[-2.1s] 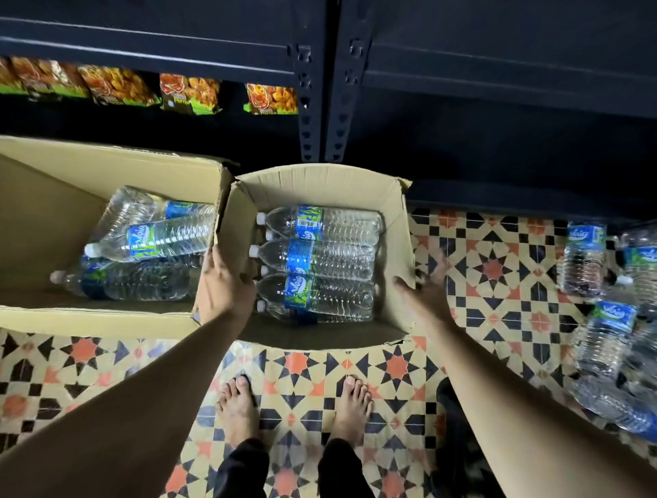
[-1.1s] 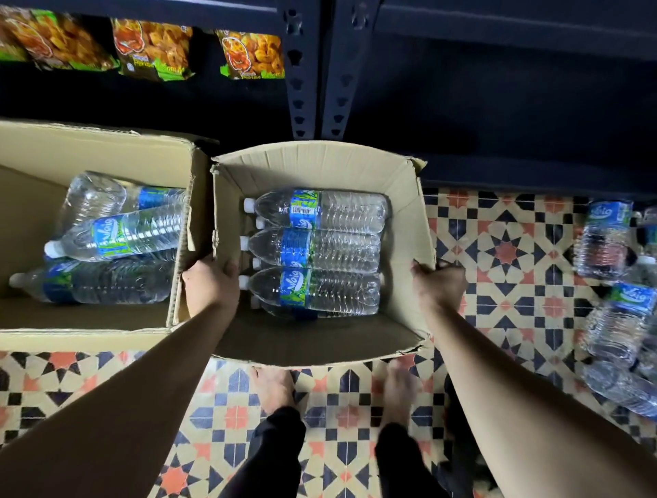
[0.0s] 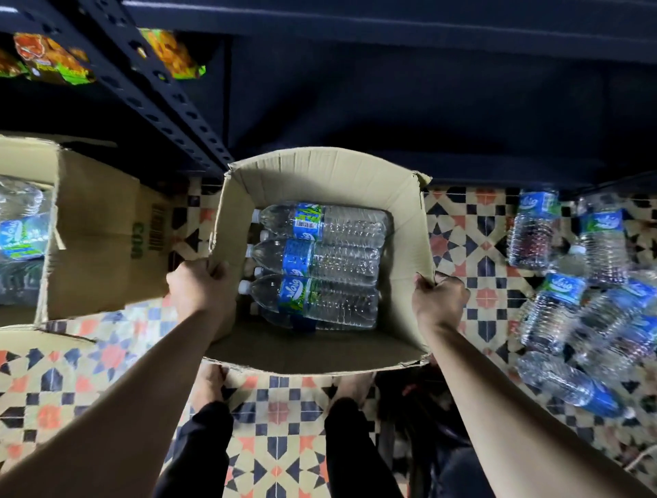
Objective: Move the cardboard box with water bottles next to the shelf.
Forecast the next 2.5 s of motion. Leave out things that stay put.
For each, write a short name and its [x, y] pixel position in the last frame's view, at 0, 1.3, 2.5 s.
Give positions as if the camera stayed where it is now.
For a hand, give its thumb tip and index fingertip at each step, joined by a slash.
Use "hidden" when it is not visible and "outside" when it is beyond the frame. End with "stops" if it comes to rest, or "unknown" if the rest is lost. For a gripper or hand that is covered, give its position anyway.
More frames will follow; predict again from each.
small cardboard box of water bottles: [320, 262] [489, 257] [458, 262]
left hand: [225, 265]/[222, 282] [382, 246]/[382, 256] [185, 212]/[180, 193]
right hand: [423, 274]/[426, 295] [558, 279]/[561, 294] [323, 213]/[337, 199]

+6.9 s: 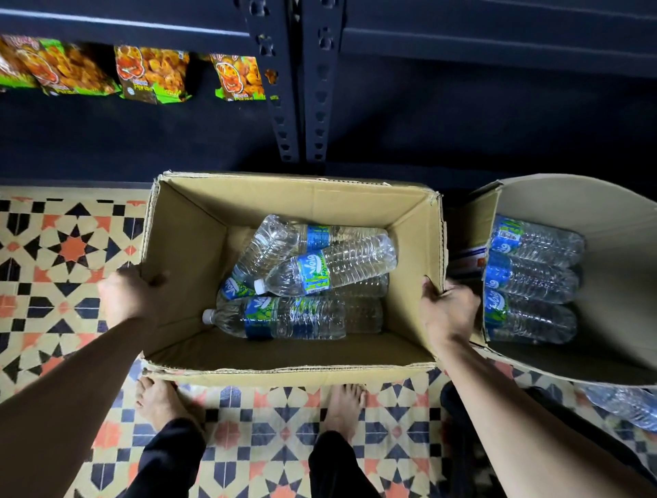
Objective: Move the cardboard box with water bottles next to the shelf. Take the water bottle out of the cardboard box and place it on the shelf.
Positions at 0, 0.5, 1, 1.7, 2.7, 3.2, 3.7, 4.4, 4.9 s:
large cardboard box of water bottles: [295, 277] [290, 277] [284, 266] stops
clear water bottle with blue label: [529, 278] [529, 278] [529, 278] [529, 278] [529, 278] [529, 278] [509, 271] [524, 279] [516, 277]
clear water bottle with blue label: [526, 318] [526, 318] [526, 318] [526, 318] [526, 318] [526, 318] [510, 312] [511, 317] [503, 314]
right hand: [427, 277]/[425, 295] [430, 294]/[428, 304] [486, 315]/[478, 310] outside [644, 301]/[614, 283] [564, 286]/[544, 254] [527, 287]/[522, 256] [536, 290]/[536, 267] [526, 299]/[526, 263]

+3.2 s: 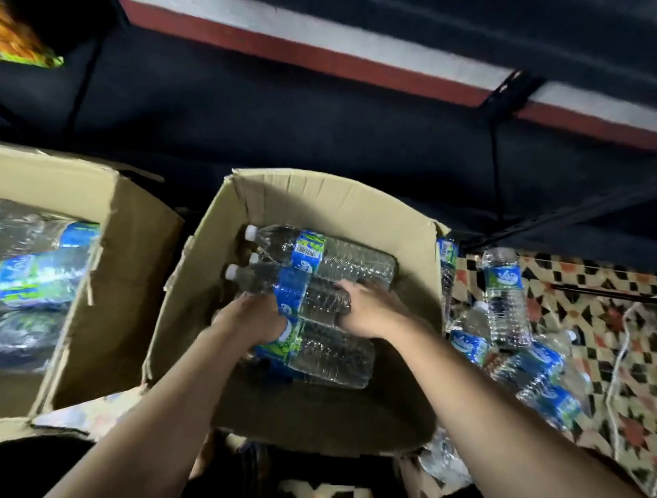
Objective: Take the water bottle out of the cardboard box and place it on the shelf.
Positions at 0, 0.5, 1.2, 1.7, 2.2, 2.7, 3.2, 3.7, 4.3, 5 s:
clear water bottle with blue label: [303, 293] [306, 295] [318, 308] [315, 306] [316, 304] [322, 306] [450, 293] hidden hidden hidden
clear water bottle with blue label: [306, 347] [304, 346] [300, 352] [293, 349] [291, 348] [295, 342] [345, 310] hidden hidden hidden
left hand: [280, 313]/[271, 316] [284, 308]/[274, 307] [311, 314]/[299, 338] [304, 320]/[304, 330] [308, 327]/[303, 335] [324, 319]/[308, 323] [389, 311]/[319, 269] unknown
right hand: [344, 315]/[334, 276] [330, 316]/[328, 279] [332, 320]/[342, 293] [327, 332]/[337, 288] [336, 319]/[338, 289] [332, 330]/[352, 292] [386, 315]/[439, 271] outside unknown

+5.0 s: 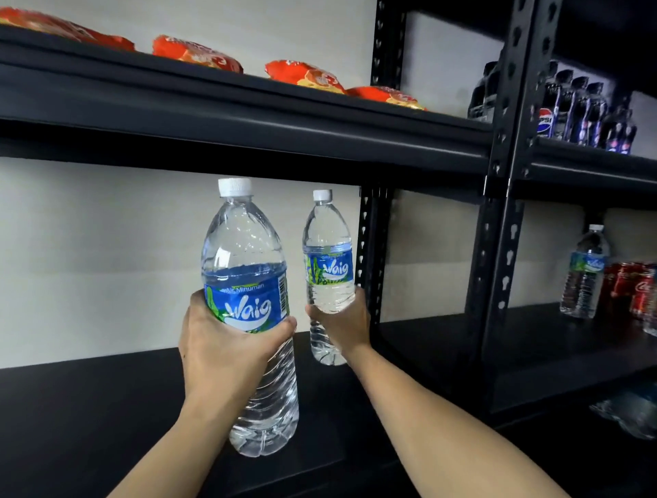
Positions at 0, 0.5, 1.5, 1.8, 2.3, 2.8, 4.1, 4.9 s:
clear water bottle with blue label: [330, 277] [341, 288] [333, 281] stops
clear water bottle with blue label: [249, 316] [239, 307] [252, 302] [268, 302] [271, 279] [271, 288] stops
left hand: [293, 321]/[235, 294] [278, 316]/[226, 290] [287, 309]/[240, 285] [298, 305]/[255, 286] [297, 284]/[261, 268] [294, 328]/[251, 306] [289, 339]/[254, 318] [278, 396]/[264, 375]
right hand: [307, 310]/[337, 292] [314, 313]/[343, 299] [320, 345]/[327, 335] [319, 371]/[339, 352] [319, 372]/[339, 352] [318, 373]/[340, 352] [317, 372]/[342, 349] [322, 377]/[328, 374]

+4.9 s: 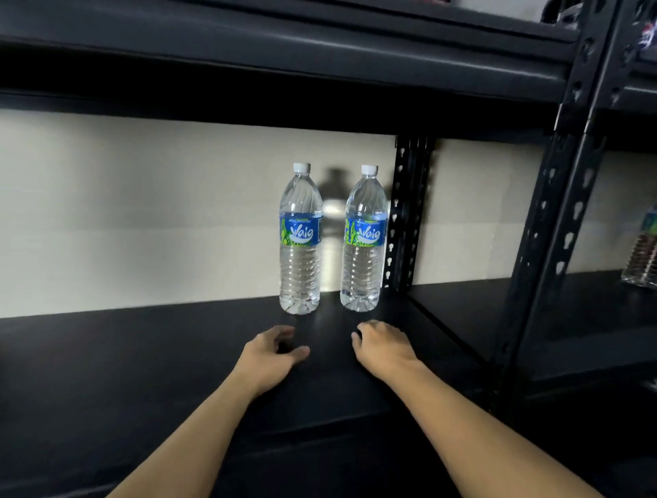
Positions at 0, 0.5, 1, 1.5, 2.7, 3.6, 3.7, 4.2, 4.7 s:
left hand: [308, 349]/[294, 329] outside outside outside outside outside outside outside outside/[49, 430]
right hand: [352, 334]/[358, 331] outside outside outside outside outside outside outside outside/[250, 417]

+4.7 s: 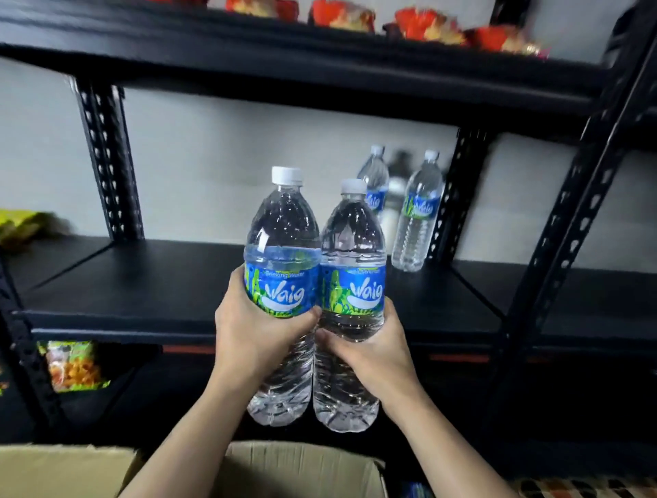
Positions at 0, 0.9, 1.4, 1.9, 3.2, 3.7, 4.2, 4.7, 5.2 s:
clear water bottle with blue label: [350, 306] [320, 191] [311, 206] stops
clear water bottle with blue label: [281, 298] [252, 197] [247, 194] [252, 194] [262, 197] [263, 191] [257, 202] stops
left hand: [317, 312]/[271, 272] [277, 200]/[242, 179] [273, 205]/[238, 182] [275, 205]/[242, 183] [282, 205]/[253, 183] [282, 198]/[256, 179] [275, 226]/[242, 204] [273, 246]/[245, 225] [274, 252]/[252, 235]
right hand: [312, 336]/[351, 295] [297, 205]/[329, 190] [294, 220]/[322, 202] [295, 222]/[324, 202] [311, 271]/[331, 265] stops

